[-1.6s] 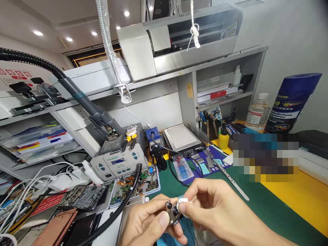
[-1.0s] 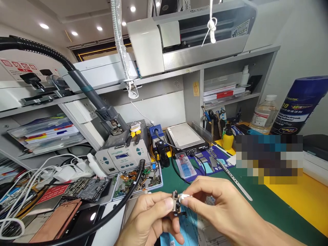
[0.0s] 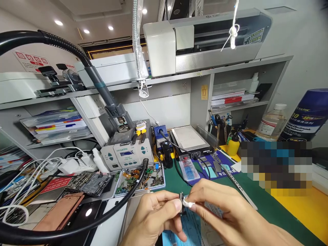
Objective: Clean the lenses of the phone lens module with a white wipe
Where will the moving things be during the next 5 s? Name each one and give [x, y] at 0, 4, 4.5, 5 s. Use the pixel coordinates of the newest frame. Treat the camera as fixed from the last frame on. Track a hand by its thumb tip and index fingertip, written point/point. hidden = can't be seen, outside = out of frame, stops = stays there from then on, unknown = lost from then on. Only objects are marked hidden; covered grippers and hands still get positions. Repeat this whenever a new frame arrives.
silver dual-lens phone camera module: [182, 204] hidden hidden [178, 209]
folded white wipe: [188, 204] [203, 194] [200, 202] [202, 208]
right hand: [193, 205]/[187, 212] [199, 194]/[200, 192] [199, 209]/[195, 206] [198, 217]/[195, 206]

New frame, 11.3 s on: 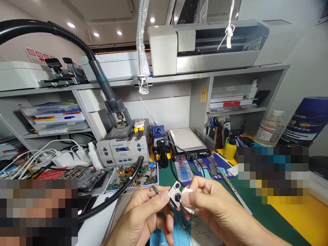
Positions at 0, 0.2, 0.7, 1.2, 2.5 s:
folded white wipe: [187, 198] [186, 199] [184, 196] [180, 198] [181, 191]
left hand: [173, 191]/[183, 202] [173, 191]/[182, 207] [173, 187]/[175, 205] [170, 190]/[170, 209] [171, 188]/[171, 209]
right hand: [183, 197]/[195, 200] [184, 200]/[195, 202] [179, 194]/[191, 201] [175, 195]/[180, 211] [175, 187]/[179, 203]

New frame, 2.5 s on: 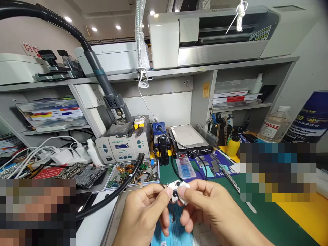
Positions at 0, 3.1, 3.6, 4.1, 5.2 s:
silver dual-lens phone camera module: [175, 191] hidden hidden [178, 200] [177, 208]
folded white wipe: [183, 189] [191, 188] [191, 188] [190, 190] [190, 194]
right hand: [176, 184]/[181, 202] [184, 196]/[183, 195] [187, 199]/[186, 200] [185, 197]/[186, 202] [185, 195]/[191, 212]

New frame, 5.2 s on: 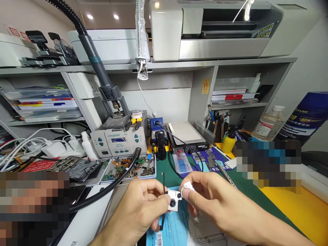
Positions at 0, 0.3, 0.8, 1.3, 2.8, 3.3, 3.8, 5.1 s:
silver dual-lens phone camera module: [174, 200] [174, 205] [175, 201] [173, 190] hidden hidden [174, 188] [174, 190]
folded white wipe: [187, 187] [188, 190] [189, 187] [186, 178] [188, 183] [187, 183] [188, 181] [189, 188]
left hand: [175, 196]/[169, 209] [176, 201]/[168, 210] [178, 193]/[170, 209] [166, 176]/[173, 199] unknown
right hand: [182, 187]/[187, 204] [182, 194]/[187, 206] [184, 198]/[188, 197] [179, 182]/[187, 189] [181, 190]/[183, 203] [180, 185]/[179, 198] [183, 187]/[188, 190] [184, 198]/[185, 201]

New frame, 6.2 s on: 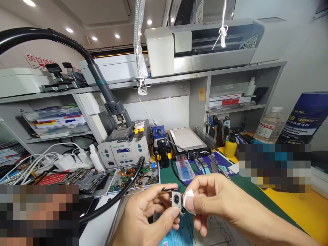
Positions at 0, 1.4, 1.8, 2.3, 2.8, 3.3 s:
folded white wipe: [188, 198] [190, 192] [190, 198] [190, 197] [188, 190] [186, 190]
left hand: [180, 207]/[178, 189] [185, 209]/[181, 190] [188, 208]/[185, 193] [188, 209]/[183, 191] [180, 197]/[179, 204] [181, 198]/[180, 209]
right hand: [185, 204]/[189, 204] [188, 203]/[191, 199] [182, 197]/[189, 202] [183, 201]/[191, 201] [183, 193]/[189, 194] [182, 196]/[188, 196]

